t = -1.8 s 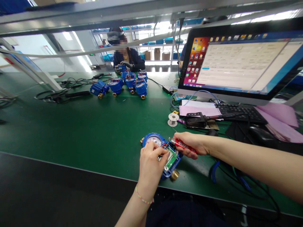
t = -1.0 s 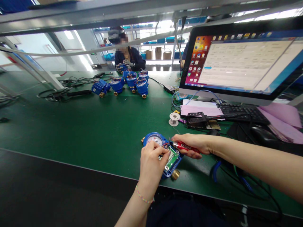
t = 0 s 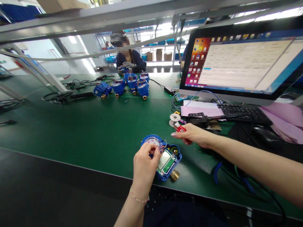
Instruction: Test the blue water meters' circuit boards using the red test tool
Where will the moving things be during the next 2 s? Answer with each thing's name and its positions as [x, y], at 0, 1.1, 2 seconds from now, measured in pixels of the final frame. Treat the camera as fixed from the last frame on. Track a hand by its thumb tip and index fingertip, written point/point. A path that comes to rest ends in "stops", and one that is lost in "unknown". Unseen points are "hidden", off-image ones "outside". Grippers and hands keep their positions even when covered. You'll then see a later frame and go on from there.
blue water meter with exposed circuit board: [162, 157] [162, 158] [164, 147]
red lighter-shaped tool: [181, 129] [173, 134] [183, 137]
left hand: [158, 149]/[159, 152] [155, 141]/[158, 144] [171, 162]/[158, 142]
right hand: [169, 136]/[180, 140] [164, 142]/[166, 144] [194, 145]/[191, 141]

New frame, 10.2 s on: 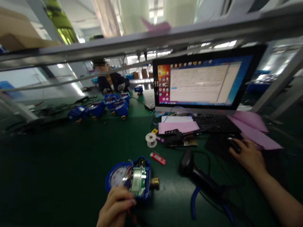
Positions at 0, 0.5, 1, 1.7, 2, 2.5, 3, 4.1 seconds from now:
red lighter-shaped tool: [158, 158] [158, 158] [154, 156] [164, 223] [161, 225] outside [159, 226] [169, 181]
multicolored test cable with connector: [133, 218] outside outside outside outside outside outside [135, 226]
left hand: [132, 205]/[134, 207] [127, 196]/[122, 205] [133, 213]/[134, 219] outside outside outside outside [127, 206]/[133, 206]
right hand: [230, 147]/[232, 139] [194, 196]/[191, 193] [157, 157]/[156, 158] [160, 195]/outside [158, 203]/outside [157, 206]/outside [155, 202]/outside [167, 182]/[168, 174]

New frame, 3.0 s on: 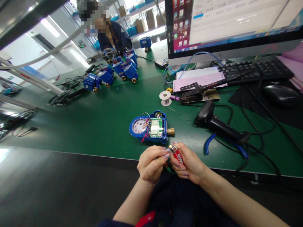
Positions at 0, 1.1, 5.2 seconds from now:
red lighter-shaped tool: [177, 154] [185, 130] [182, 122]
multicolored test cable with connector: [167, 166] [158, 153] [154, 145]
black computer mouse: [281, 95] hidden [286, 89]
left hand: [166, 156]/[168, 159] [149, 143]/[154, 142] [155, 138]/[157, 139]
right hand: [173, 142]/[179, 164] [183, 131]/[184, 125] [262, 98]/[261, 95]

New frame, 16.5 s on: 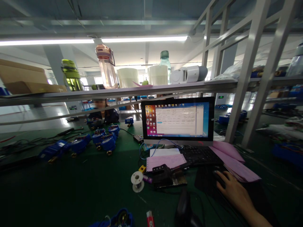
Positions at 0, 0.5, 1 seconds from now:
black computer mouse: [221, 179] [220, 183] [200, 208]
right hand: [219, 180]/[217, 173] [217, 183]/[217, 171] outside

